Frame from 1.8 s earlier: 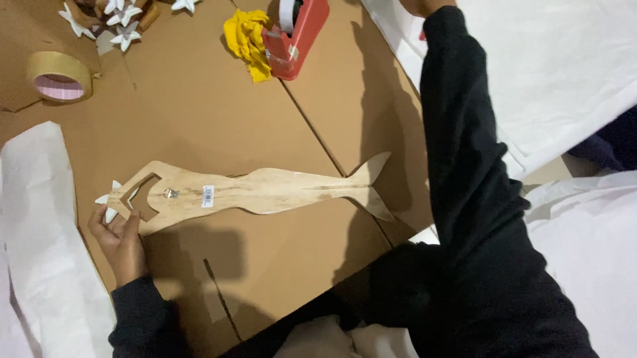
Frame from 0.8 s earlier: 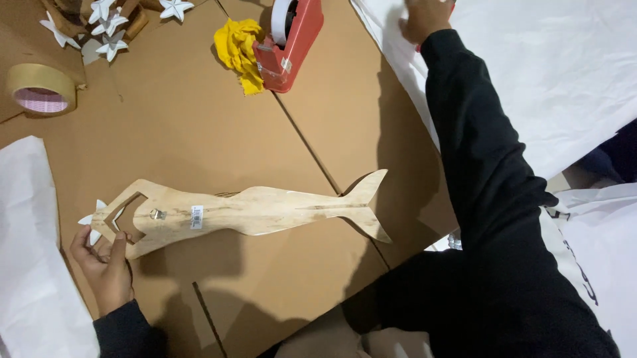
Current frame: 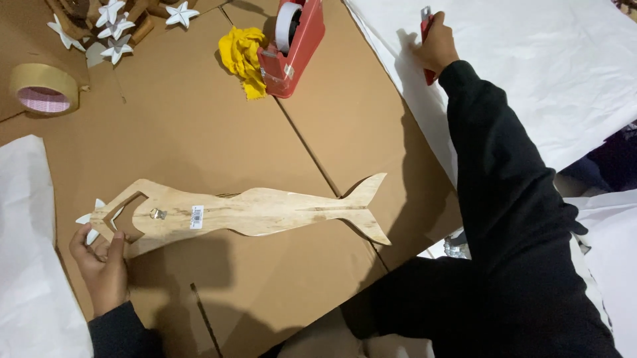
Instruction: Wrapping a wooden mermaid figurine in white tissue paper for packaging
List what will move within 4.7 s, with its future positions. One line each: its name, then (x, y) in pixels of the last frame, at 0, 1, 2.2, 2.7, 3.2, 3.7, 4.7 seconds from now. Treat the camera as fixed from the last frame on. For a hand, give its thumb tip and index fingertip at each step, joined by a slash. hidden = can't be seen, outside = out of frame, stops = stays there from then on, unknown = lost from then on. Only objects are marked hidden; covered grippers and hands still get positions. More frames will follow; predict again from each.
wooden mermaid figurine: (239, 212) (239, 211) (237, 211) (234, 213) (220, 214) (219, 214) (200, 218)
red utility knife: (428, 47) (418, 54) (382, 6) (265, 290) (295, 237) (464, 40) (474, 77)
torn white tissue paper sheet: hidden hidden (483, 34) (308, 116) (314, 146) stops
left hand: (117, 235)/(89, 227) (118, 234)/(91, 226) (116, 235)/(93, 224) (118, 232)/(103, 220) (114, 234)/(101, 222) (115, 234)/(104, 222) (105, 244)/(60, 250)
right hand: (405, 40)/(428, 27) (407, 49)/(414, 50) (361, 10)/(377, 10) (278, 283)/(262, 292) (317, 227)/(286, 236) (457, 41)/(470, 30) (275, 158)/(271, 116)

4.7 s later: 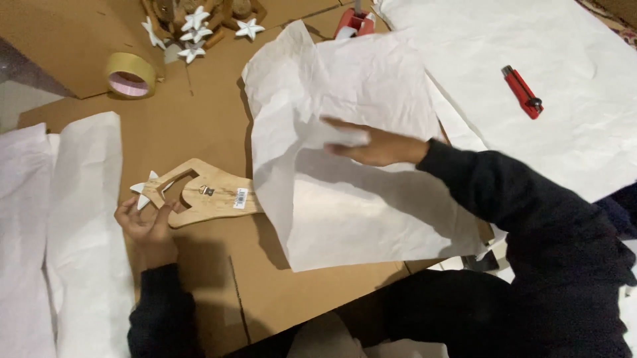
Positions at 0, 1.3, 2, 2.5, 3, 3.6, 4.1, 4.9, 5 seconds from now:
wooden mermaid figurine: (247, 197) hidden hidden (177, 295) (282, 216) (325, 131) (305, 135) (288, 177) (291, 177)
torn white tissue paper sheet: (348, 164) (249, 256) (229, 295) (223, 345) (223, 345) (242, 252) (189, 250) (212, 256) (219, 251)
right hand: (329, 146)/(327, 114) (215, 267)/(202, 237) (213, 254)/(204, 237) (298, 96)/(292, 113) (329, 223)/(313, 221) (350, 150)/(350, 118) (334, 156)/(334, 134) (325, 185)/(309, 174) (328, 180)/(310, 171)

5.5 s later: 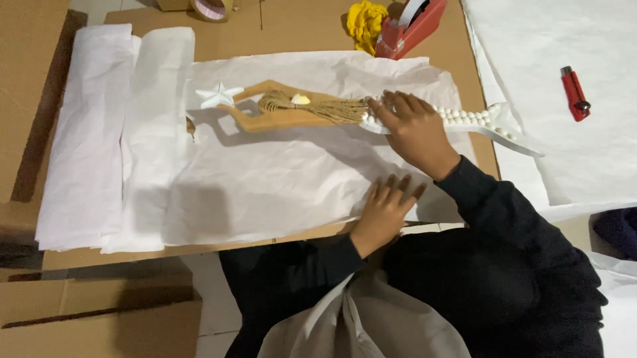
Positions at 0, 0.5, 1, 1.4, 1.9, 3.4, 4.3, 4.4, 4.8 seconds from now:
wooden mermaid figurine: (360, 112) (334, 146) (337, 155) (344, 152) stops
torn white tissue paper sheet: (314, 152) (333, 122) (335, 132) stops
left hand: (412, 203)/(417, 201) (415, 202)/(409, 217) (319, 199)/(311, 169) (287, 190)/(269, 161) (289, 189)/(271, 163) (209, 149)/(198, 157) (201, 152)/(198, 156) (200, 151)/(198, 156) (211, 155)/(200, 157)
right hand: (384, 117)/(371, 101) (351, 147)/(342, 136) (349, 173)/(349, 138) (347, 173)/(355, 136) (343, 169)/(350, 131) (464, 137)/(469, 129) (438, 160)/(454, 146) (438, 156)/(453, 141) (451, 140)/(465, 135)

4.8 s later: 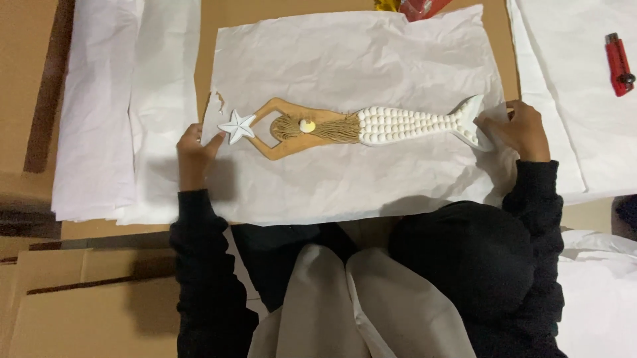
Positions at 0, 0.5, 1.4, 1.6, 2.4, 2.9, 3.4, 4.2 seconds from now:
left hand: (222, 133)/(210, 134) (222, 143)/(214, 123) (209, 183)/(208, 154) (216, 187)/(215, 173) (245, 152)/(230, 128) stops
right hand: (479, 120)/(494, 115) (492, 132)/(492, 109) (511, 179)/(522, 178) (510, 188)/(516, 185) (491, 124)/(511, 105) (493, 147)/(509, 136) (502, 178)/(497, 145) (453, 124)/(474, 93)

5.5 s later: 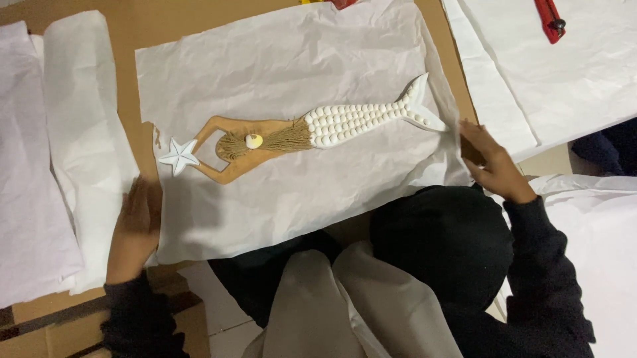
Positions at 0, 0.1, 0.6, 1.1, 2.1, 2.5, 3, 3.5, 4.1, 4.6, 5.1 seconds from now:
left hand: (158, 204)/(149, 177) (161, 202)/(158, 171) (163, 239)/(172, 201) (178, 234)/(180, 221) (168, 258)/(172, 244) (146, 237)/(153, 213) (151, 202)/(167, 166) (160, 244)/(176, 212) (162, 230)/(164, 202) (144, 161)/(152, 147) (142, 161)/(153, 159)
right hand: (463, 164)/(458, 123) (447, 172)/(442, 125) (445, 168)/(437, 134) (451, 154)/(443, 144) (449, 156)/(441, 144) (451, 156)/(440, 144) (448, 155)/(441, 144) (450, 156)/(440, 141) (451, 148)/(444, 141) (450, 109)/(453, 104) (439, 103)/(437, 85)

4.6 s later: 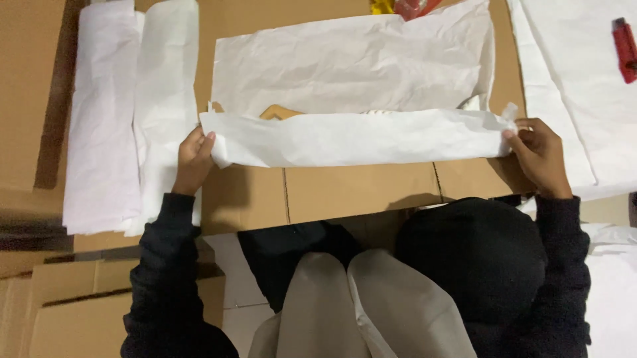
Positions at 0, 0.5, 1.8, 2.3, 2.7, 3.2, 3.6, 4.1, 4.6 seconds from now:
left hand: (212, 133)/(219, 122) (210, 133)/(218, 133) (213, 133)/(206, 149) (213, 133)/(206, 148) (211, 134)/(214, 141) (215, 133)/(209, 140) (217, 138)/(214, 142) (217, 137)/(214, 142) (207, 148)/(215, 155)
right hand: (507, 132)/(511, 127) (496, 123)/(497, 105) (545, 126)/(541, 116) (519, 158)/(511, 111) (494, 117)/(488, 116) (491, 107)/(496, 99) (491, 96)/(492, 91) (487, 96)/(489, 93) (485, 96)/(485, 95)

